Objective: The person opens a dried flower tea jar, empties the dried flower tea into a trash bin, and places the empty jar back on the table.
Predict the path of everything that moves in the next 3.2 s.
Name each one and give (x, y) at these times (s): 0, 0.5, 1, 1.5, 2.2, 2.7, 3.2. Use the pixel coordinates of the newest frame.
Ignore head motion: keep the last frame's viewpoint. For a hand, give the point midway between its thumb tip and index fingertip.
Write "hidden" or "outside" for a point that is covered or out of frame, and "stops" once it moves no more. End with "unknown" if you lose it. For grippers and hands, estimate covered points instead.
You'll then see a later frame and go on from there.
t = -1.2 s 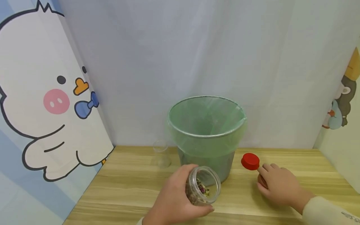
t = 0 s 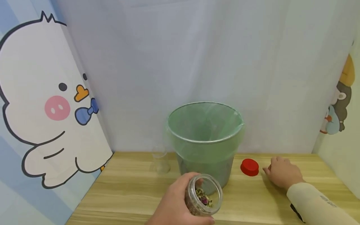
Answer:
right hand: (261, 165) (261, 165) (258, 167) (257, 167) (257, 166) (259, 161) (253, 149)

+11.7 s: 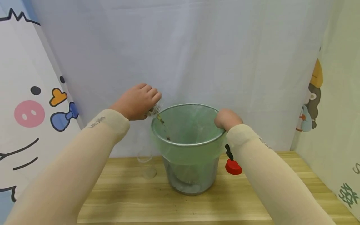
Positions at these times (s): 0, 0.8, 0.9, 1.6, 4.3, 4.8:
clear plastic jar: (153, 106) (155, 109) (155, 109) (158, 109) (166, 103) (168, 103)
dried flower tea: (157, 116) (159, 118) (159, 119) (187, 175) stops
left hand: (152, 106) (154, 105) (154, 106) (158, 101) (170, 101) (170, 101)

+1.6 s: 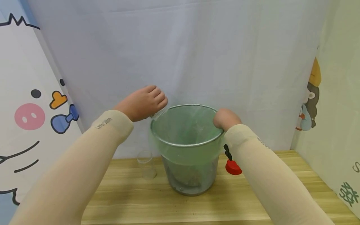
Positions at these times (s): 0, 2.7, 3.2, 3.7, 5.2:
clear plastic jar: (157, 110) (165, 104) (167, 104) (167, 107) (148, 105)
left hand: (157, 102) (169, 102) (169, 102) (169, 106) (146, 107)

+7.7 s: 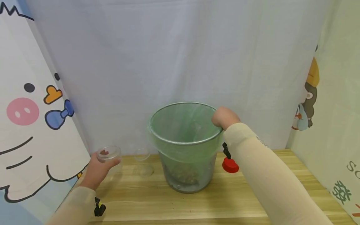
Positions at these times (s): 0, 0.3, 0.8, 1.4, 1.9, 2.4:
clear plastic jar: (110, 160) (114, 162) (117, 165) (115, 166) (114, 167) (112, 168)
left hand: (114, 151) (117, 155) (121, 157) (118, 160) (114, 165) (105, 156)

